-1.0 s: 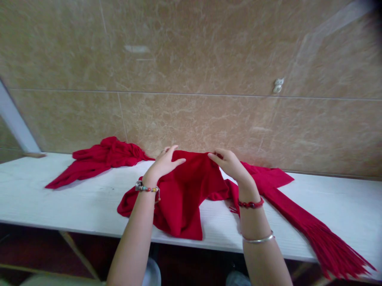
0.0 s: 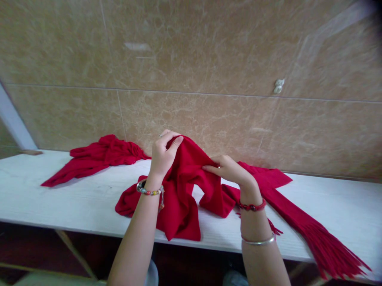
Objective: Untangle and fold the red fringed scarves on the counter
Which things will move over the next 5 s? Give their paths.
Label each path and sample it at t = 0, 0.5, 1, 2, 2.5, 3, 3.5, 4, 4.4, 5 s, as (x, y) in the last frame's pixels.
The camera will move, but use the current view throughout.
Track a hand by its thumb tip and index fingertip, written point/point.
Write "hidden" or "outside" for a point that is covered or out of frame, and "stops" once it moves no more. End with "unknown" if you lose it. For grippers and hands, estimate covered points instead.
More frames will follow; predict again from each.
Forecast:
red fringed scarf: (180, 188) (181, 191) (177, 190) (180, 195) (178, 195) (171, 190) (178, 197) (183, 198) stops
left hand: (182, 136)/(183, 142) (186, 143)/(187, 147) (174, 138)/(174, 141) (191, 148)/(193, 153) (174, 140)/(176, 144) (157, 127)/(161, 132) (181, 162)/(180, 159) (206, 163)/(205, 156) (205, 161)/(206, 159) (202, 161)/(204, 160)
right hand: (203, 167)/(208, 174) (211, 163)/(207, 162) (211, 165)/(205, 164) (213, 169)/(205, 168) (228, 156)/(221, 150) (226, 155)/(220, 153) (214, 158)/(210, 156) (216, 151)/(214, 150) (213, 153)/(211, 152) (212, 154)/(210, 153)

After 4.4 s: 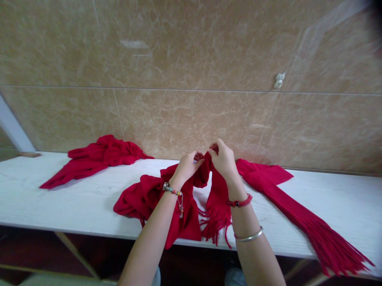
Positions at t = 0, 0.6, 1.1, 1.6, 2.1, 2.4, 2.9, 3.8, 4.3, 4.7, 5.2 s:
red fringed scarf: (185, 199) (185, 198) (186, 198) (185, 202) (184, 197) (184, 195) (182, 194) (175, 196) (179, 200) (173, 195) (176, 194)
left hand: (204, 160)/(205, 157) (201, 159)/(203, 159) (201, 156)/(203, 157) (207, 169)/(206, 161) (187, 157)/(192, 158) (179, 153)/(183, 154) (173, 150)/(176, 152) (157, 146)/(162, 147) (181, 151)/(185, 150) (172, 143)/(172, 145) (175, 143)/(175, 145)
right hand: (212, 151)/(209, 150) (211, 153)/(209, 152) (212, 154)/(210, 153) (212, 153)/(211, 153) (198, 165)/(194, 157) (189, 162)/(191, 157) (210, 161)/(206, 159) (190, 177)/(185, 178) (180, 173)/(182, 164) (206, 157)/(197, 154) (202, 160)/(198, 160)

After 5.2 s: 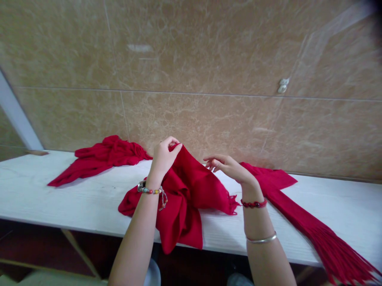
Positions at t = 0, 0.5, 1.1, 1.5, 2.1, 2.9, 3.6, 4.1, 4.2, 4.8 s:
red fringed scarf: (181, 195) (184, 197) (183, 196) (179, 193) (179, 197) (186, 191) (194, 193) (204, 198) (204, 199) (185, 198)
left hand: (180, 145)/(180, 147) (189, 147)/(188, 149) (193, 151)/(193, 153) (172, 140)/(172, 143) (179, 170)/(177, 163) (189, 150)/(190, 156) (193, 161)/(190, 167) (188, 172)/(186, 172) (185, 169)/(184, 169) (132, 191)/(139, 179)
right hand: (207, 162)/(202, 162) (191, 173)/(191, 170) (195, 165)/(193, 165) (213, 169)/(210, 173) (209, 160)/(208, 165) (231, 153)/(220, 147) (261, 144)/(257, 142) (284, 149)/(279, 151) (277, 157)/(275, 158) (202, 198)/(201, 186)

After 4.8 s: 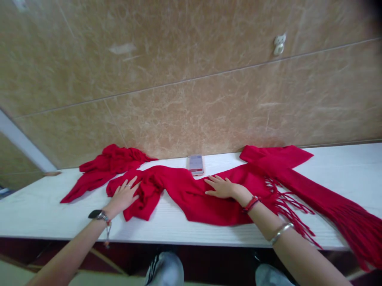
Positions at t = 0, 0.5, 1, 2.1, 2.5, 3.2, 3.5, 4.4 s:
red fringed scarf: (188, 195) (177, 199) (178, 197) (180, 196) (183, 201) (185, 210) (180, 212) (184, 211)
left hand: (135, 196)/(141, 183) (160, 181)/(165, 177) (178, 192)/(179, 180) (175, 191)/(176, 182) (171, 204)/(175, 192) (174, 221)/(179, 198) (184, 203)/(187, 196) (184, 205)/(185, 185)
right hand: (205, 192)/(203, 180) (201, 187)/(200, 179) (205, 181)/(204, 178) (211, 189)/(213, 178) (216, 200)/(215, 184) (238, 227)/(231, 192) unknown

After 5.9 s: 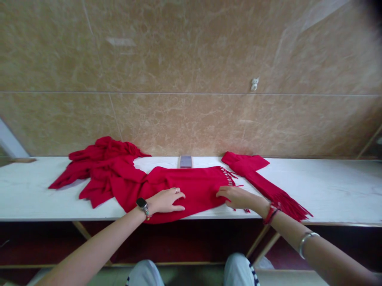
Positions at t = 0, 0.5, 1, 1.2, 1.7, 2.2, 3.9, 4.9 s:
red fringed scarf: (173, 189) (165, 185) (167, 181) (169, 182) (169, 188) (168, 191) (166, 148) (177, 185)
left hand: (184, 207)/(186, 198) (188, 197)/(193, 184) (172, 178)/(178, 170) (178, 188)/(183, 172) (182, 175)/(184, 173) (181, 181)/(183, 179) (140, 130)/(142, 133) (166, 191)/(166, 183)
right hand: (227, 200)/(215, 200) (211, 166)/(205, 163) (211, 172)/(205, 167) (211, 167)/(207, 165) (189, 196)/(188, 183) (198, 179)/(196, 181) (242, 129)/(236, 128) (216, 185)/(216, 176)

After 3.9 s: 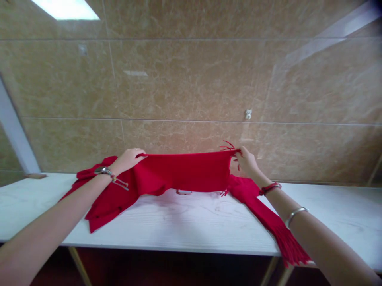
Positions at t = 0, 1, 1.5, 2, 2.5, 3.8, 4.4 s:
red fringed scarf: (167, 173) (176, 210) (174, 209) (174, 209) (174, 209) (165, 215) (166, 218)
left hand: (146, 156)/(147, 158) (165, 216)/(166, 206) (165, 215)/(166, 206) (165, 215)/(166, 206) (165, 215)/(166, 206) (146, 196)/(149, 194) (163, 198)/(162, 188)
right hand: (238, 157)/(233, 155) (216, 211)/(216, 201) (218, 213)/(216, 207) (217, 214)/(216, 206) (217, 213)/(217, 206) (203, 209)/(202, 201) (202, 193)/(204, 187)

